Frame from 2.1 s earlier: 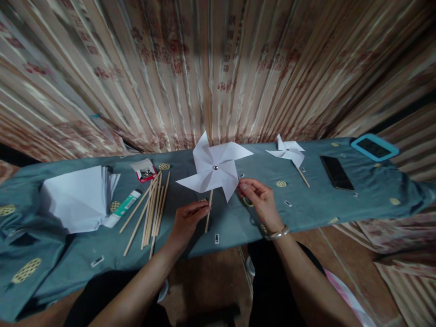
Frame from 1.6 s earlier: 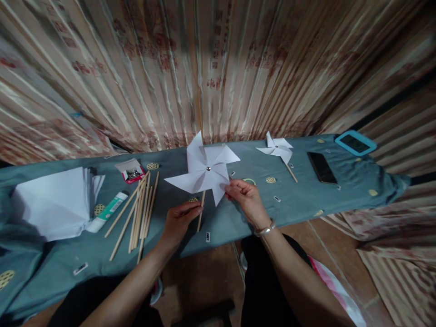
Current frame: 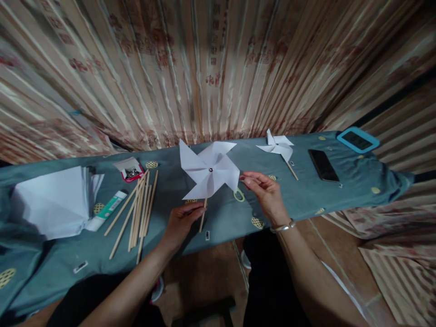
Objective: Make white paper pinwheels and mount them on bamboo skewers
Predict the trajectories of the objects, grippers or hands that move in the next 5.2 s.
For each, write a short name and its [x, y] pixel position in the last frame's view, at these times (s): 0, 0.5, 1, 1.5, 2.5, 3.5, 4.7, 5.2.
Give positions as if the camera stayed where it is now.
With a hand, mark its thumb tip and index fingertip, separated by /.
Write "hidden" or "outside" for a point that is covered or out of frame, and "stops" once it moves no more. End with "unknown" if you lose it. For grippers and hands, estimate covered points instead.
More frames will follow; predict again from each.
right hand: [244, 180]/[244, 175] [229, 188]/[232, 192] [214, 201]/[214, 206] [210, 216]/[213, 222] [232, 186]/[234, 186] [216, 201]/[216, 203] [254, 176]/[253, 171] [245, 181]/[246, 180]

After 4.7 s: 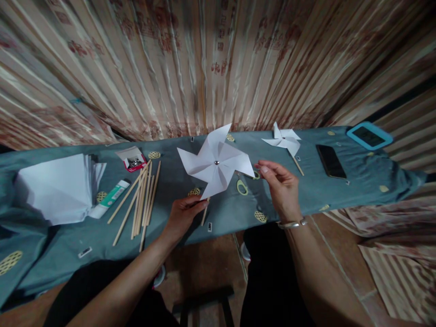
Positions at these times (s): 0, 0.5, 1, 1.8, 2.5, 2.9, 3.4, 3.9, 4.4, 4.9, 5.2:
right hand: [260, 168]/[259, 164] [250, 173]/[251, 172] [239, 181]/[240, 183] [212, 200]/[215, 203] [206, 202]/[206, 205] [246, 181]/[245, 187] [257, 172]/[257, 166] [248, 177]/[250, 177] [243, 181]/[244, 183] [231, 189]/[233, 194] [222, 195]/[229, 201]

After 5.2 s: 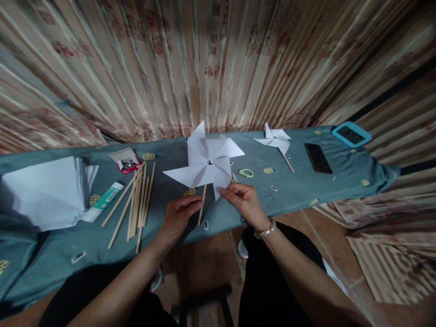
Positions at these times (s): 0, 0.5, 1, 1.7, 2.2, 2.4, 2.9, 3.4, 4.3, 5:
white paper pinwheel on a bamboo skewer: [210, 163] [213, 165] [211, 163] [215, 166] [211, 165] [211, 164] [209, 164] [212, 164] [203, 155] [268, 129]
right hand: [217, 193]/[225, 199] [208, 199]/[209, 202] [221, 190]/[223, 198] [241, 171]/[242, 167] [235, 177]/[238, 179] [234, 179]/[236, 182] [221, 189]/[228, 197] [213, 196]/[216, 200] [207, 209]/[207, 211] [274, 168]/[276, 170]

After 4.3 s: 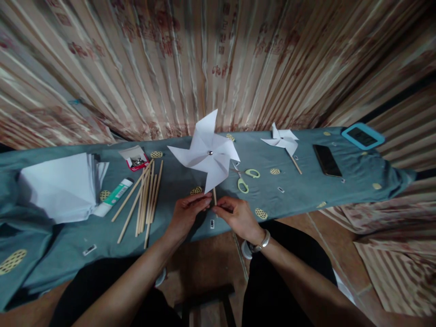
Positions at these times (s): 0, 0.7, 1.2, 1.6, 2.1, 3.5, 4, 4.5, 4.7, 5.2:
white paper pinwheel on a bamboo skewer: [211, 153] [276, 129] [272, 138] stops
square sheet of white paper: [59, 187] [59, 187] [59, 187] [59, 187] [59, 187] [59, 187] [67, 193] [62, 193] [60, 194] [113, 172]
left hand: [212, 201]/[212, 196] [208, 202]/[209, 197] [207, 204]/[210, 200] [204, 209]/[208, 206] [150, 190]/[154, 185] [167, 215]/[177, 214] unknown
right hand: [213, 208]/[213, 209] [281, 169]/[283, 170] [282, 168]/[287, 169] [253, 174]/[253, 174] [162, 181]/[168, 185] outside [79, 218]/[79, 210] [76, 220]/[83, 217] [72, 219]/[82, 218] [125, 188]/[122, 186]

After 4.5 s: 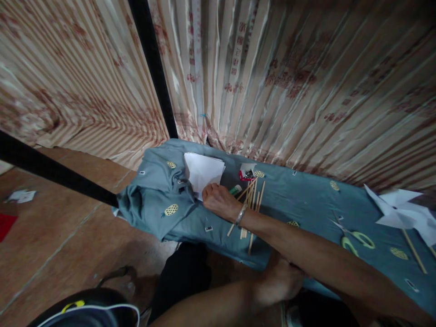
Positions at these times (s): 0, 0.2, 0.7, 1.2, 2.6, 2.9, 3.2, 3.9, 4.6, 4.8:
square sheet of white paper: [204, 174] [204, 174] [262, 178] [315, 241] [313, 239] [312, 238] [312, 238] [313, 238] [310, 237] [310, 236]
left hand: [324, 267]/[319, 251] [327, 270]/[320, 259] [310, 262]/[316, 261] [320, 279]/[321, 268] [289, 235]/[288, 221] [286, 232]/[287, 220] [287, 231]/[286, 218] [290, 230]/[291, 216] [309, 285]/[313, 251] [307, 285]/[314, 252]
right hand: [209, 196]/[208, 196] [208, 195]/[208, 197] [279, 197]/[268, 192] [349, 269]/[338, 262] [330, 245]/[324, 235] stops

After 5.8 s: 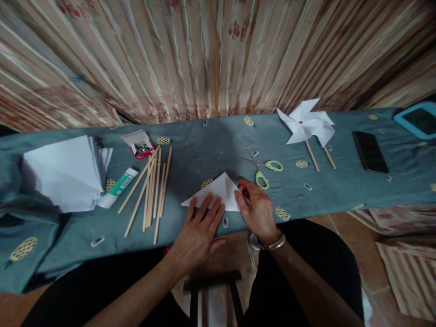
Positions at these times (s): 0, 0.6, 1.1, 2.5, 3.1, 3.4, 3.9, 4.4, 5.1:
square sheet of white paper: [220, 193] [220, 194] [224, 196] [217, 198] [220, 220] [223, 216] [221, 199] [222, 196] [218, 193]
left hand: [225, 237]/[225, 207] [224, 237]/[226, 207] [198, 235]/[201, 208] [243, 227]/[252, 219] [220, 252]/[229, 251] [204, 235]/[219, 226] [205, 214]/[208, 214] [206, 201]/[214, 183] [233, 231]/[231, 202]
right hand: [237, 191]/[237, 182] [227, 205]/[238, 181] [246, 209]/[250, 189] [250, 227]/[242, 225] [241, 219]/[228, 210] [245, 227]/[233, 219] [245, 214]/[237, 212] [243, 199]/[241, 194] [242, 196]/[241, 192]

